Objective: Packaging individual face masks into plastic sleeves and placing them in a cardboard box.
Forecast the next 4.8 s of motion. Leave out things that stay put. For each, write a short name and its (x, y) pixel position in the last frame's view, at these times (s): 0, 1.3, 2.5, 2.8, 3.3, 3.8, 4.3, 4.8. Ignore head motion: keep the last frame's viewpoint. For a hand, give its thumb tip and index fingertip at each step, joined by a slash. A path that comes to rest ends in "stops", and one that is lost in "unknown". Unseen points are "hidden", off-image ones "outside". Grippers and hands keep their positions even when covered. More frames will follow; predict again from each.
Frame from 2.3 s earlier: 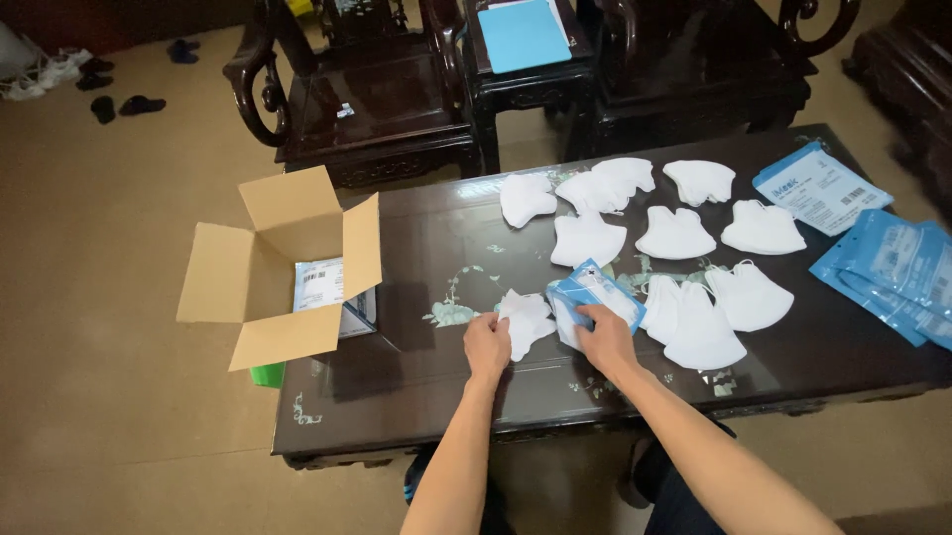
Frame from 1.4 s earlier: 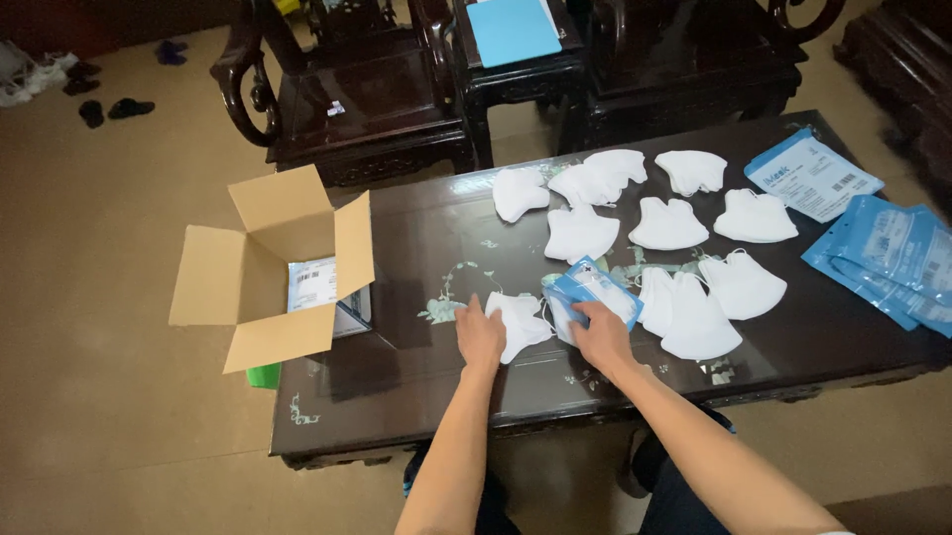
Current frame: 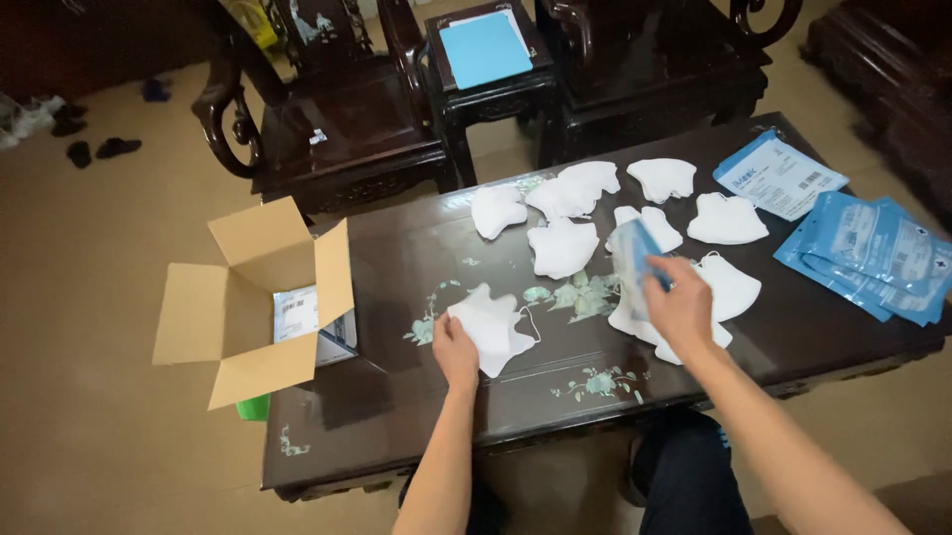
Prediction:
blue plastic mask sleeve: (637, 270) (564, 284) (541, 281) (537, 292) (562, 302) (536, 316) (531, 315) (536, 296)
white folded face mask: (483, 320) (567, 304) hidden hidden hidden hidden hidden hidden
white folded face mask: (504, 348) (504, 348) (504, 348) (504, 348) (504, 348) (501, 337) (500, 327) (525, 324)
left hand: (453, 318)/(453, 317) (551, 286)/(554, 279) (564, 286)/(557, 283) (568, 292)/(560, 298) (527, 306)/(523, 302) (498, 350)/(481, 346) (506, 335)/(501, 332) (524, 358)/(517, 326)
right hand: (647, 278)/(646, 261) (598, 293)/(587, 274) (561, 330)/(549, 304) (572, 324)/(558, 298) (583, 313)/(571, 291) (552, 329)/(539, 311) (530, 343)/(522, 328) (554, 310)/(549, 295)

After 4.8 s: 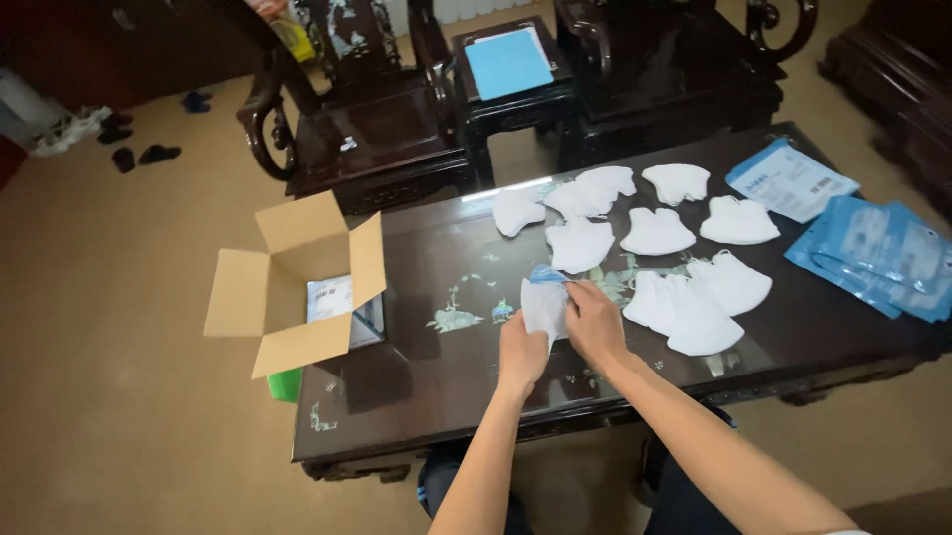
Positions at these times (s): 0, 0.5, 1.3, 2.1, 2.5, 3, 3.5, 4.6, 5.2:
blue plastic mask sleeve: (552, 285) (565, 273) (535, 280) (525, 280) (528, 282) (534, 278) (529, 294) (552, 307) (524, 275)
left hand: (540, 338)/(534, 311) (547, 332)/(535, 307) (556, 294)/(557, 289) (532, 296)/(528, 286) (552, 281)/(549, 277) (553, 297)/(558, 293) (535, 291)/(537, 286) (533, 284)/(523, 252) (535, 258)/(521, 264)
right hand: (569, 299)/(564, 285) (574, 301)/(571, 285) (559, 304)/(553, 284) (547, 322)/(542, 300) (559, 305)/(550, 283) (558, 295)/(547, 280) (558, 303)/(544, 288) (567, 281)/(563, 269) (541, 292)/(538, 284)

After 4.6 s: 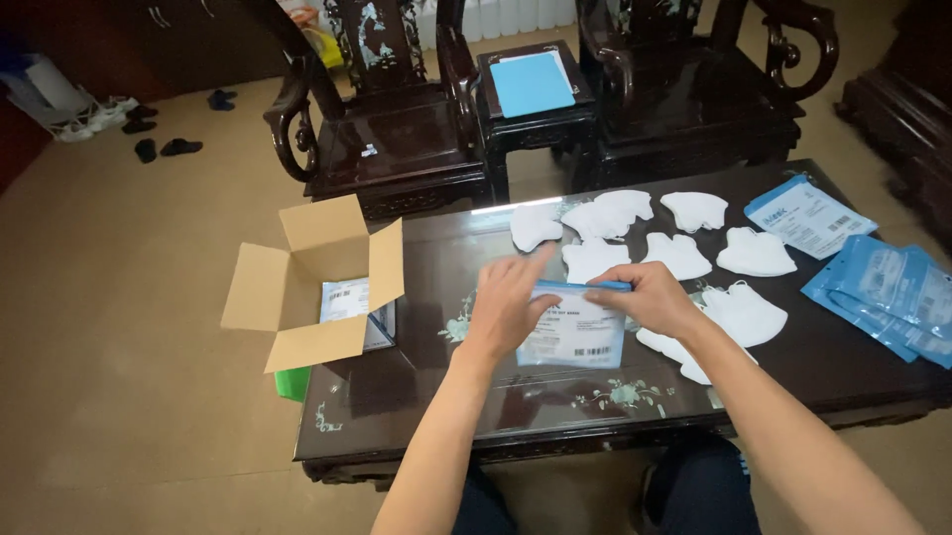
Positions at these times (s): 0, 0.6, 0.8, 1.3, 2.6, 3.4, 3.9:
blue plastic mask sleeve: (574, 324) (547, 290) (556, 287) (562, 294) (368, 293) (352, 299) (356, 299)
left hand: (557, 299)/(550, 267) (560, 274)/(544, 279) (541, 287)/(544, 288) (553, 297)/(543, 290) (346, 307)/(345, 305) (377, 317)/(354, 282) (368, 309)/(365, 296)
right hand: (591, 299)/(587, 287) (563, 308)/(561, 300) (566, 310)/(598, 281) (588, 284)/(589, 294) (346, 289)/(370, 266) (335, 286)/(380, 264) (349, 282)/(385, 273)

